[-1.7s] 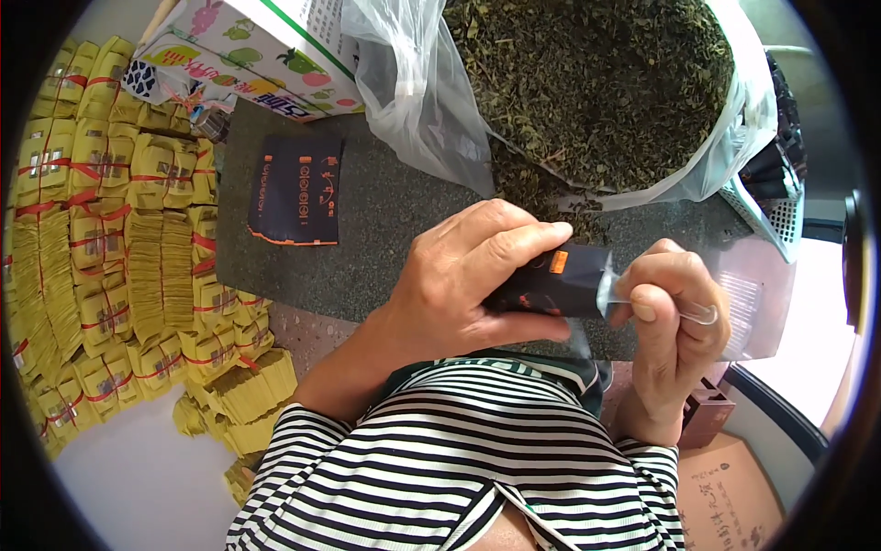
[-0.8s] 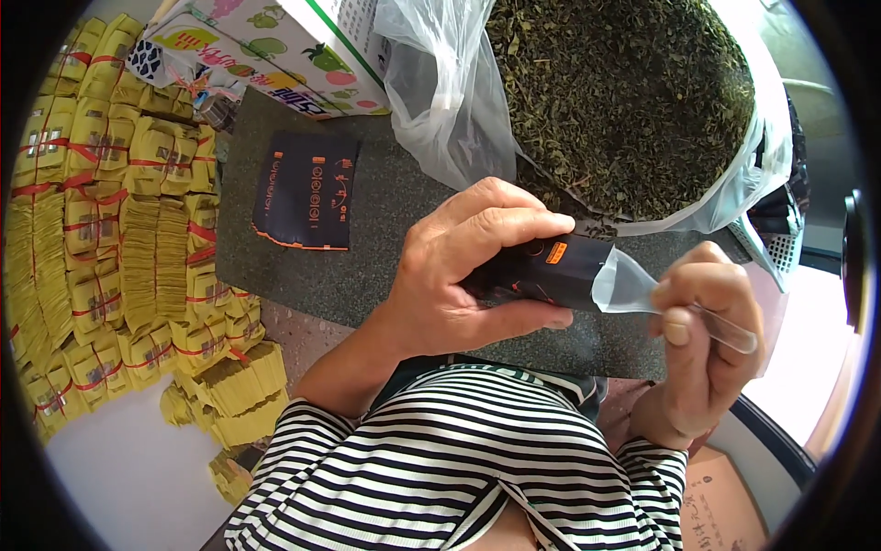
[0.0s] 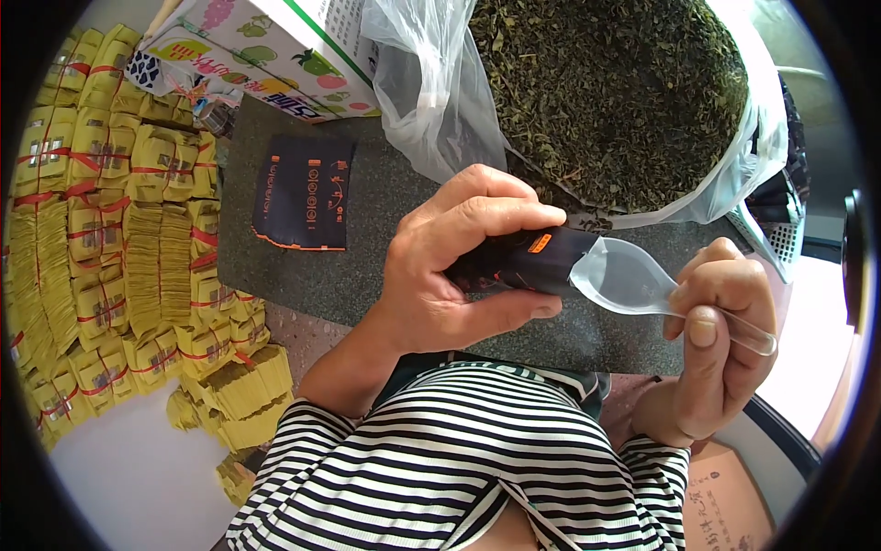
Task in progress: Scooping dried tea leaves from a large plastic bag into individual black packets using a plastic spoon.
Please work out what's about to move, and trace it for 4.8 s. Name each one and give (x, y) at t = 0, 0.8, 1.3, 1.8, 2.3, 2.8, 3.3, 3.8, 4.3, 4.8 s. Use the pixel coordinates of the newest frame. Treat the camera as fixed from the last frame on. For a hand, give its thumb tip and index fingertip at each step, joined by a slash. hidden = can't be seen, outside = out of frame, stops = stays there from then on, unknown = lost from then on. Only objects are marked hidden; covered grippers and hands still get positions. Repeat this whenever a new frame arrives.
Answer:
clear plastic spoon: (658, 292) (634, 138) (618, 106) (709, 158) (674, 182) (680, 164) (613, 102) (650, 94) (690, 160) (684, 187)
black tea packet with orange print: (529, 262) (500, 243) (507, 219) (558, 185) (580, 193) (568, 180) (509, 194) (521, 182) (569, 171) (586, 193)
left hand: (548, 313)/(553, 216) (522, 294)/(514, 193) (532, 268)/(521, 170) (580, 231)/(570, 139) (596, 233)/(596, 146) (594, 220)/(584, 137) (538, 230)/(518, 150) (549, 216)/(530, 135) (592, 207)/(576, 118) (610, 227)/(604, 145)
right hand: (689, 309)/(684, 291) (649, 128)/(654, 125) (641, 90)/(628, 98) (746, 136)/(721, 144) (673, 167)/(667, 176) (717, 199)/(699, 169) (614, 86)/(607, 92) (677, 78)/(657, 83) (721, 129)/(693, 139) (679, 180)/(674, 171)

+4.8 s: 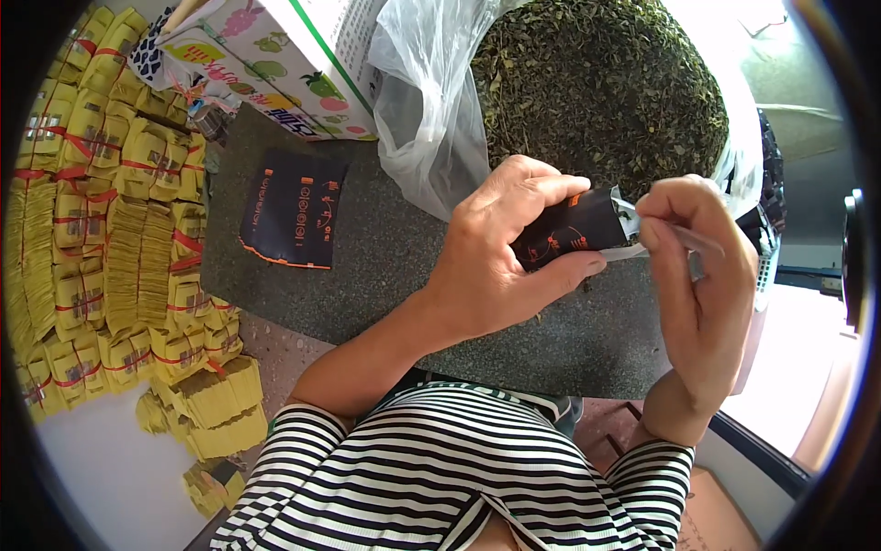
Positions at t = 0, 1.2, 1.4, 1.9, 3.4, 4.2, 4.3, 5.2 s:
clear plastic spoon: (658, 229) (678, 317) (661, 351) hidden hidden hidden hidden (728, 351)
black tea packet with orange print: (567, 230) (593, 313) (590, 335) (767, 309) (752, 247) hidden hidden hidden
left hand: (587, 262)/(587, 186) (549, 312)/(608, 313) (568, 346)/(598, 344) (562, 378)/(580, 318) unknown
right hand: (654, 222)/(650, 214) (687, 301)/(670, 284) (608, 349)/(618, 322) (789, 327)/(789, 314) (774, 243)/(772, 231) (744, 322)/(742, 301) (739, 314)/(736, 292) (717, 327)/(713, 308)

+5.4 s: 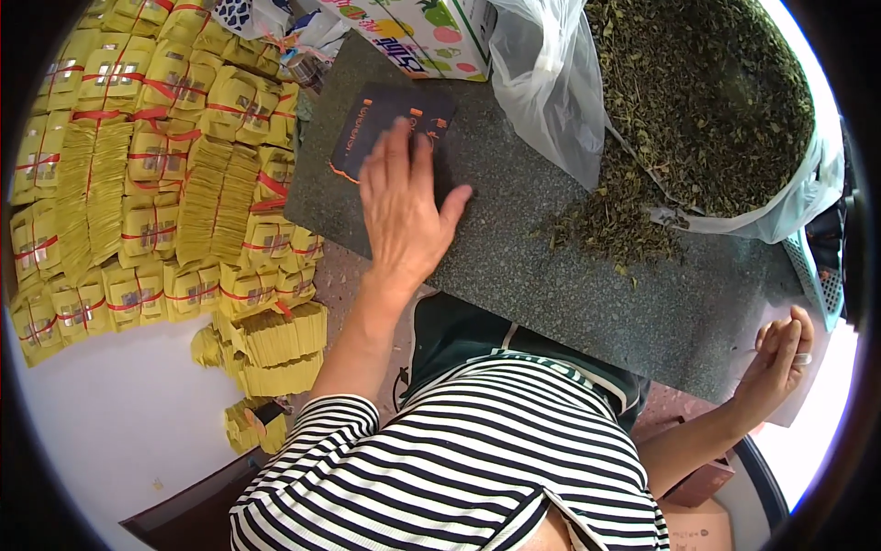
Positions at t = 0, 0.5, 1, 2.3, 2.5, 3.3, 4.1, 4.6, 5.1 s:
clear plastic spoon: (798, 360) (799, 346) (795, 352) (792, 358) (793, 360) (685, 340) (694, 343) (700, 346) (722, 375)
black tea packet with orange print: (396, 135) (396, 135) (396, 135) (383, 134) (362, 134) (641, 311) (623, 303) (633, 306) (625, 320)
left hand: (462, 189)/(430, 141) (578, 268)/(569, 193) (487, 212)/(438, 156) (418, 153)/(407, 137) (367, 135)/(366, 134) (610, 340)/(623, 295) (653, 337)/(616, 312) (625, 331)/(612, 314) (599, 302)/(589, 297)
right hand: (794, 326)/(792, 307) (791, 313)/(787, 291) (787, 318)/(785, 296) (783, 323)/(780, 299) (782, 321)/(778, 302) (612, 328)/(622, 322) (599, 357)/(607, 323) (625, 345)/(656, 287) (809, 382)/(752, 364)

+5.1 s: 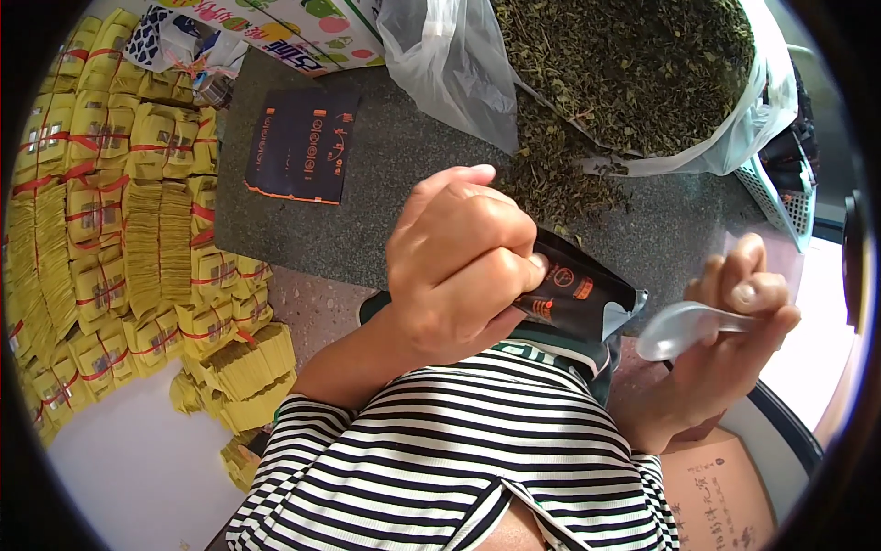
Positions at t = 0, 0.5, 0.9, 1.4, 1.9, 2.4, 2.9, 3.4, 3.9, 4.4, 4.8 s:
clear plastic spoon: (695, 326) (686, 341) (669, 340) (643, 318) (639, 306) (649, 278) (630, 246) (636, 251) (662, 251) (671, 233) (651, 232)
black tea packet with orange print: (571, 289) (568, 285) (555, 281) (576, 289) (551, 285) (559, 272) (550, 247) (537, 238) (568, 249) (569, 226) (564, 227)
left hand: (539, 274)/(525, 271) (524, 259)/(521, 267) (524, 249)/(515, 270) (553, 274)/(550, 254) (562, 351)/(583, 228) (574, 312)/(579, 231) (581, 319)/(564, 206) (572, 307)/(570, 192) (582, 272)/(607, 182) (540, 251)/(572, 139) (532, 255)/(566, 159)
right hand: (797, 319)/(728, 310) (798, 352)/(717, 349) (767, 315)/(702, 335) (665, 320)/(650, 301) (660, 314)/(639, 292) (625, 265)/(620, 271) (665, 225)/(635, 247) (649, 256)/(649, 242) (610, 238)/(613, 228) (633, 213)/(617, 204) (607, 217)/(600, 209)

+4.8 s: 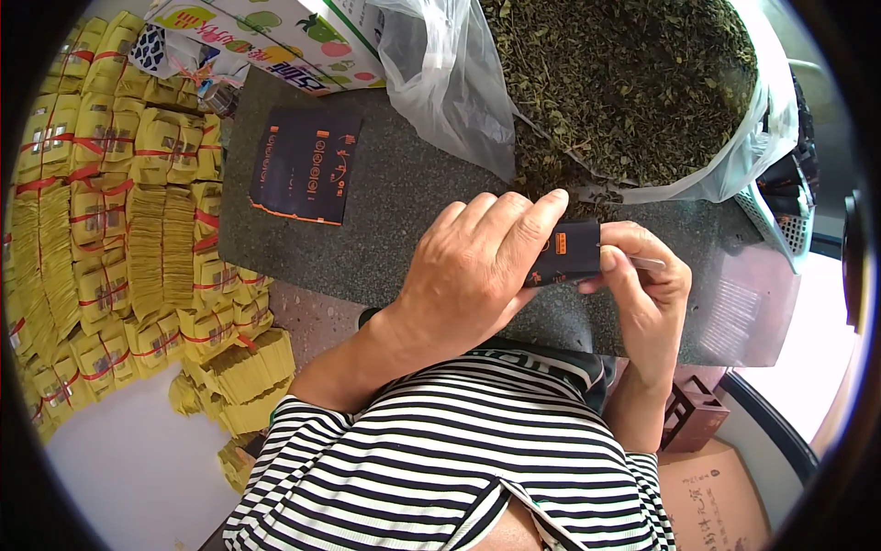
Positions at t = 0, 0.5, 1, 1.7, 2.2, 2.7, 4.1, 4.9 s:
clear plastic spoon: (643, 262) (660, 260) (652, 268) (672, 287) (719, 194) (645, 108) (702, 121) (671, 127)
black tea packet with orange print: (557, 255) (559, 239) (564, 259) (538, 269) (539, 254) (514, 232) (579, 149) (582, 155)
left hand: (526, 280)/(561, 190) (504, 276)/(523, 190) (554, 292)/(568, 214) (554, 325)/(564, 214) (548, 305)/(554, 194) (532, 283)/(526, 174) (591, 198)/(583, 96) (601, 208)/(589, 107)
right hand: (600, 246)/(594, 238) (626, 240)/(625, 231) (670, 247)/(633, 248) (759, 381)/(723, 290) (762, 205)/(750, 199) (660, 94)/(665, 99) (735, 83)/(712, 95) (699, 169)/(684, 137)

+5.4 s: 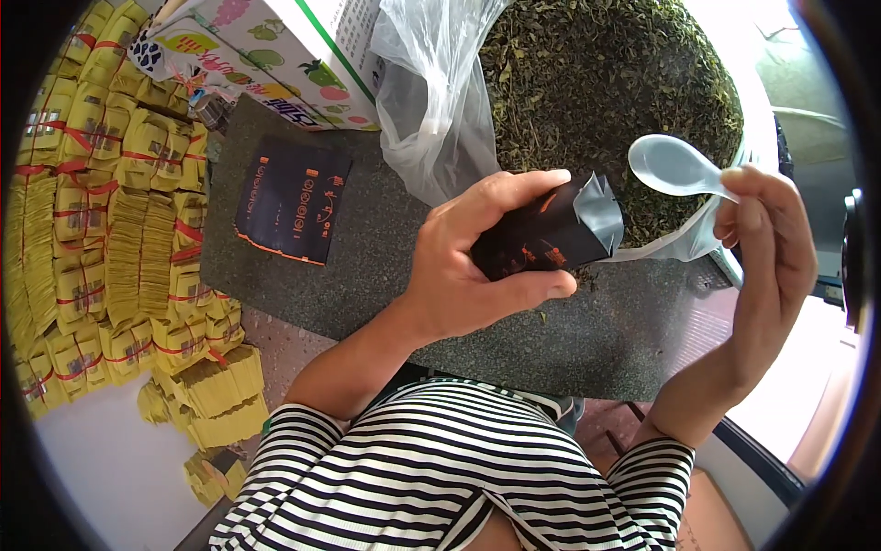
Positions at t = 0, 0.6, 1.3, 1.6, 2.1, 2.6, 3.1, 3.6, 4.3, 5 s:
clear plastic spoon: (695, 174) (594, 155) (685, 168) (683, 201) (649, 222) (657, 220) (709, 238) (704, 287) (641, 378) (664, 380)
black tea packet with orange print: (548, 231) (498, 228) (538, 212) (550, 213) (564, 229) (558, 231) (566, 276) (537, 306) (562, 353) (594, 343)
left hand: (556, 284)/(550, 177) (515, 278)/(492, 173) (550, 257)/(545, 163) (564, 259)/(560, 161) (578, 279)/(577, 187) (576, 288)/(572, 185) (534, 353)/(579, 250) (505, 341)/(568, 286) (543, 378)/(578, 342) (554, 402)/(588, 339)
right hand: (744, 202)/(727, 176) (611, 137)/(600, 142) (733, 164)/(706, 156) (730, 185)/(701, 184) (651, 220)/(638, 216) (699, 259)/(689, 227) (745, 292)/(750, 251) (710, 326)/(726, 310) (623, 376)/(636, 362) (646, 385)/(660, 383)

